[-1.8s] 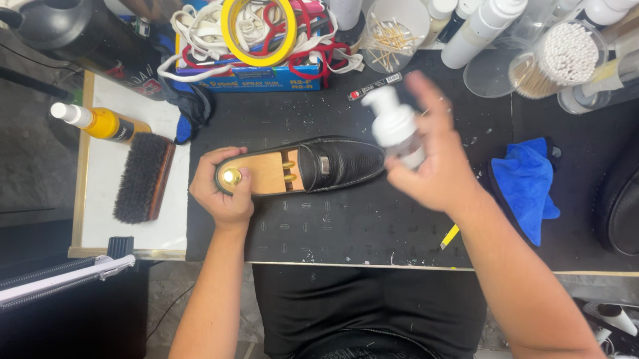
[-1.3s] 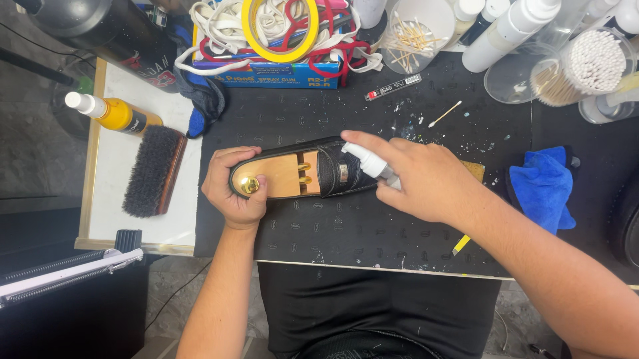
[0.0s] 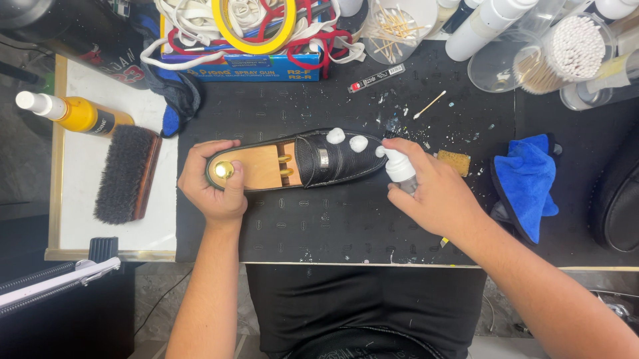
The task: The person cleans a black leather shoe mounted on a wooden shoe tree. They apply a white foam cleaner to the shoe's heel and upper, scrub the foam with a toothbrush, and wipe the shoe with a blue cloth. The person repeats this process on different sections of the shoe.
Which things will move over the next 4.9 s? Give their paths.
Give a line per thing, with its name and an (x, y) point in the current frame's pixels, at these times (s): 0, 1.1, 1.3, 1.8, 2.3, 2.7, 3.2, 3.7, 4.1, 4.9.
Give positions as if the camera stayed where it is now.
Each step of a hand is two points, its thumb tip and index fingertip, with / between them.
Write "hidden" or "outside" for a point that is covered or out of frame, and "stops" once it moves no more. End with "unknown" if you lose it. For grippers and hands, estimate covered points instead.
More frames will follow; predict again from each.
foam cleaner bottle with white pump: (400, 169) (364, 178) (364, 178) (345, 191) (376, 175) (376, 171) (354, 168) (441, 108) (468, 97) (452, 55)
left hand: (240, 158)/(229, 144) (245, 168)/(229, 152) (244, 171)/(227, 154) (243, 166)/(227, 151) (239, 163)/(227, 150) (241, 165)/(227, 150) (252, 183)/(229, 162) (250, 171)/(231, 153) (245, 166)/(233, 149) (241, 166)/(228, 151)
right hand: (393, 194)/(390, 143) (354, 202)/(356, 150) (352, 203)/(354, 147) (336, 214)/(330, 155) (364, 200)/(368, 144) (362, 195)/(364, 131) (349, 195)/(326, 134) (424, 131)/(466, 56) (437, 124)/(514, 53) (424, 80)/(499, 5)

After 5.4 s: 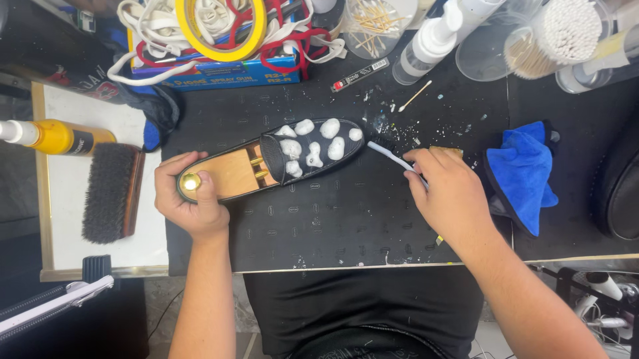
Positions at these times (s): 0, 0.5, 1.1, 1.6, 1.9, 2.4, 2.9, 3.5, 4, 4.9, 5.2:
black leather loafer on wooden shoe tree: (272, 160) (273, 165) (277, 164) (277, 163) (275, 160) (276, 160) (278, 160) (277, 161) (281, 163) (282, 171) (279, 172)
pale blue toothbrush: (406, 167) (372, 164) (340, 183) (346, 183) (354, 157) (369, 142) (373, 142) (364, 154) (384, 141) (346, 144) (338, 136)
left hand: (205, 170)/(195, 157) (233, 183)/(199, 172) (230, 180)/(200, 170) (224, 184)/(204, 165) (222, 183)/(204, 166) (222, 183)/(204, 166) (223, 183)/(206, 168) (223, 182)/(205, 169) (235, 197)/(210, 176) (240, 198)/(214, 183) (240, 198)/(212, 184)
right hand: (408, 177)/(409, 159) (383, 174)/(378, 154) (347, 182)/(347, 161) (351, 191)/(351, 170) (368, 165)/(361, 160) (366, 151)/(357, 149) (364, 151)/(354, 149) (361, 159)/(356, 157) (379, 150)/(376, 137) (352, 152)/(346, 138) (349, 144)/(340, 135)

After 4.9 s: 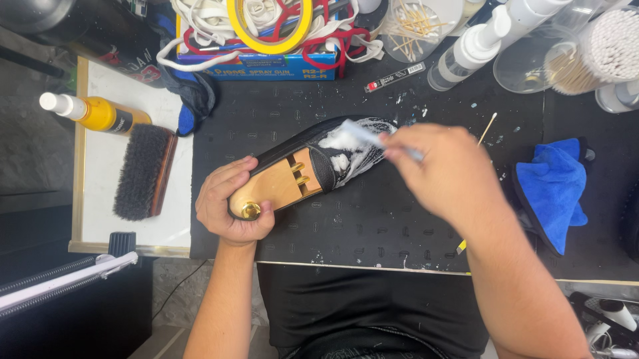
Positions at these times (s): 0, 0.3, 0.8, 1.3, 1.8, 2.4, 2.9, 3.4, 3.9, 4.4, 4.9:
pale blue toothbrush: (389, 145) (386, 135) (380, 135) (376, 164) (372, 170) (374, 171) (398, 159) (398, 164) (429, 147) (430, 142) (416, 160)
left hand: (270, 190)/(246, 174) (270, 191)/(244, 174) (271, 189)/(245, 173) (265, 180)/(242, 164) (258, 176)/(240, 159) (256, 171)/(241, 154) (253, 171)/(241, 154) (264, 172)/(250, 146) (261, 171)/(248, 148) stops
right hand: (384, 154)/(379, 140) (382, 146)/(373, 136) (373, 152)/(364, 141) (373, 167)/(369, 157) (371, 174)/(366, 163) (368, 178)/(367, 174) (392, 171)/(390, 165) (402, 171)/(390, 165) (414, 159)/(399, 160) (415, 152)/(411, 153) (418, 171)/(406, 162)

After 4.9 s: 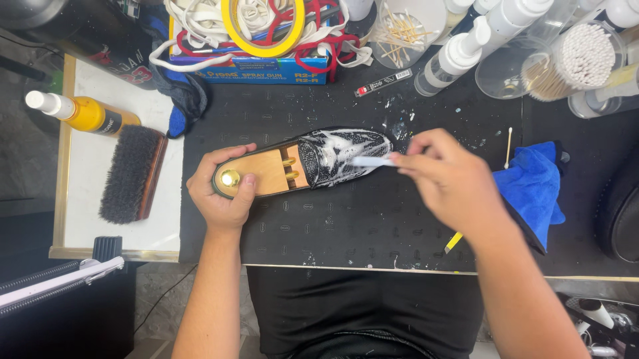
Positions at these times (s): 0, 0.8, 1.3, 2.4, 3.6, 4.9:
pale blue toothbrush: (405, 162) (384, 150) (372, 132) (386, 166) (416, 157) (434, 152)
left hand: (254, 170)/(241, 150) (265, 193)/(246, 167) (262, 191)/(243, 166) (256, 180)/(243, 158) stops
right hand: (408, 172)/(396, 163) (380, 156)/(379, 147) (349, 152)/(352, 142) (372, 183)/(378, 173) (388, 172)/(396, 162) (398, 164)/(407, 156)

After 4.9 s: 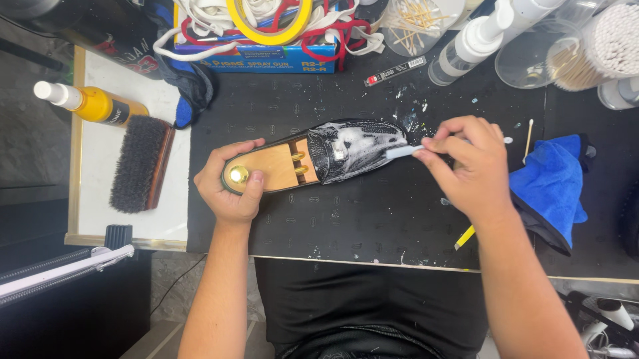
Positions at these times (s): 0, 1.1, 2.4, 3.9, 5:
pale blue toothbrush: (444, 145) (393, 128) (379, 154) (406, 156) (414, 117)
left hand: (260, 169)/(249, 146) (265, 180)/(248, 155) (258, 170)/(246, 148) (258, 169)/(245, 144) (216, 200)/(248, 148)
right hand: (406, 157)/(416, 149) (360, 134)/(371, 130) (357, 175)/(366, 166) (377, 173)/(391, 172) (384, 126)/(397, 121)

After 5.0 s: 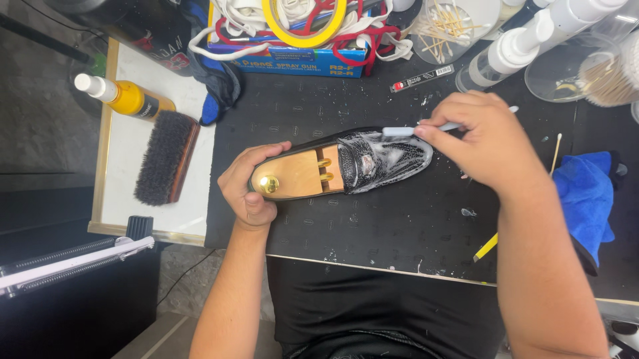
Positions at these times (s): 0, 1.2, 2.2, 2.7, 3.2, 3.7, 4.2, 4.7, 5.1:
pale blue toothbrush: (446, 127) (412, 129) (399, 156) (433, 175) (496, 150) (413, 141) (406, 168) (451, 169) (416, 135)
left hand: (250, 198)/(278, 148) (257, 197)/(279, 149) (259, 184)/(280, 148) (263, 182)/(280, 148) (262, 180)/(281, 147) (260, 179)/(279, 145) (261, 178)/(281, 147) (262, 178)/(280, 147) (266, 188)/(281, 151)
right hand: (415, 134)/(428, 130) (391, 139)/(404, 136) (379, 175)/(389, 164) (417, 187)/(431, 183) (452, 162)/(464, 159) (385, 148)/(398, 146) (381, 180)/(392, 171) (418, 184)/(432, 178) (388, 142)/(400, 138)

